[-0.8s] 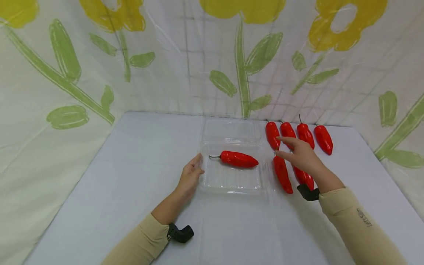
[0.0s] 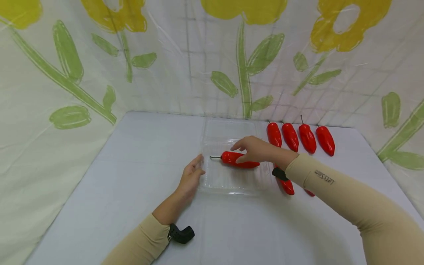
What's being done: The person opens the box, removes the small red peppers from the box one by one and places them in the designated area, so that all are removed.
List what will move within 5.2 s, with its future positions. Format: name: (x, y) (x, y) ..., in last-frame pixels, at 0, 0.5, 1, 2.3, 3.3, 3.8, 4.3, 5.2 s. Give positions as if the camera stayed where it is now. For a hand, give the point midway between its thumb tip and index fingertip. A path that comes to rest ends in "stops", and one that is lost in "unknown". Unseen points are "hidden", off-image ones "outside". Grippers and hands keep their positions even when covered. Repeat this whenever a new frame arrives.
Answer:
small red pepper: (240, 160) (239, 160) (234, 164) (234, 160) (267, 155) (304, 162) (328, 166) (332, 174)
right hand: (231, 157) (231, 159) (222, 163) (221, 162) (261, 155) (298, 156) (325, 156) (327, 165)

